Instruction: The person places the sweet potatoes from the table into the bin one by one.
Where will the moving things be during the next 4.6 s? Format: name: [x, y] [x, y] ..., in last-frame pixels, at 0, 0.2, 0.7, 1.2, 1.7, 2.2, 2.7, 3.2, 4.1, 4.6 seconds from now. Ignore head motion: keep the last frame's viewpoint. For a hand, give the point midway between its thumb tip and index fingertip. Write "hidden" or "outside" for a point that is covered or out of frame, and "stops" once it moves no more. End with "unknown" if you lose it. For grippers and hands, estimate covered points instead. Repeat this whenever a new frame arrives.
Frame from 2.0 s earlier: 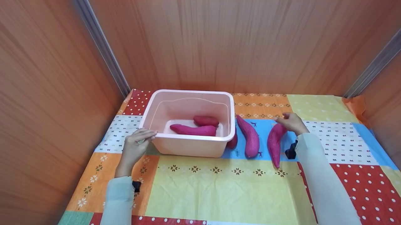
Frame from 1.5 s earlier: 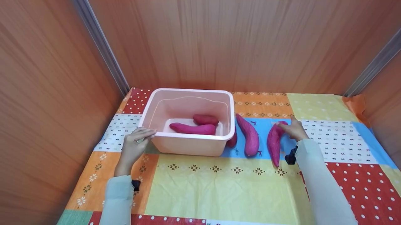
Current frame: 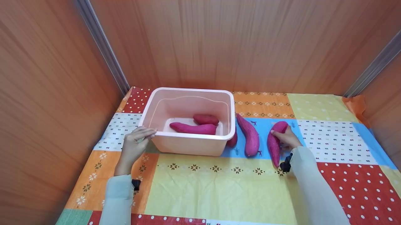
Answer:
thick curved purple sweet potato: [274, 141] [273, 141] [274, 141] [273, 141] [274, 141] [274, 140] [273, 137] [270, 132] [265, 121] [261, 117]
right hand: [275, 129] [278, 129] [278, 128] [279, 129] [276, 129] [273, 131] [272, 127] [268, 123] [261, 112] [256, 109]

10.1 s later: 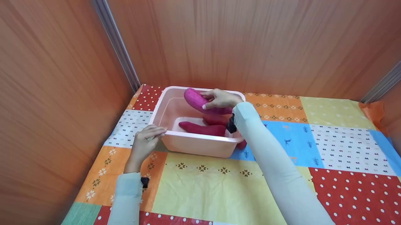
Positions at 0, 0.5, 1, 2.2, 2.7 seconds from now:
thick curved purple sweet potato: [204, 106] [203, 113] [203, 117] [206, 116] [207, 116]
right hand: [197, 102] [196, 109] [196, 114] [197, 112] [199, 105]

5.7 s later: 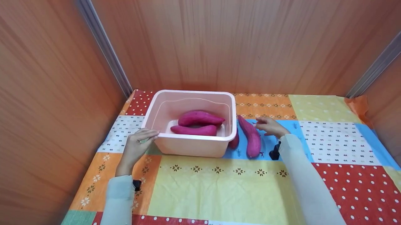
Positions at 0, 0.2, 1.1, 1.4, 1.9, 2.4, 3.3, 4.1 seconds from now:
pointed purple sweet potato with bulbous end: [252, 136] [252, 136] [252, 136] [252, 135] [252, 136] [252, 135] [255, 128] [255, 117]

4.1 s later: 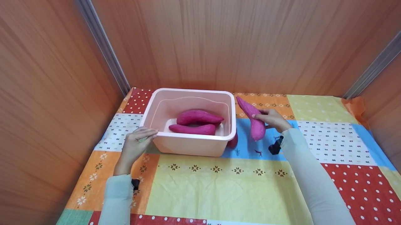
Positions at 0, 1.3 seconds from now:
pointed purple sweet potato with bulbous end: [254, 117] [250, 103]
right hand: [251, 113] [246, 99]

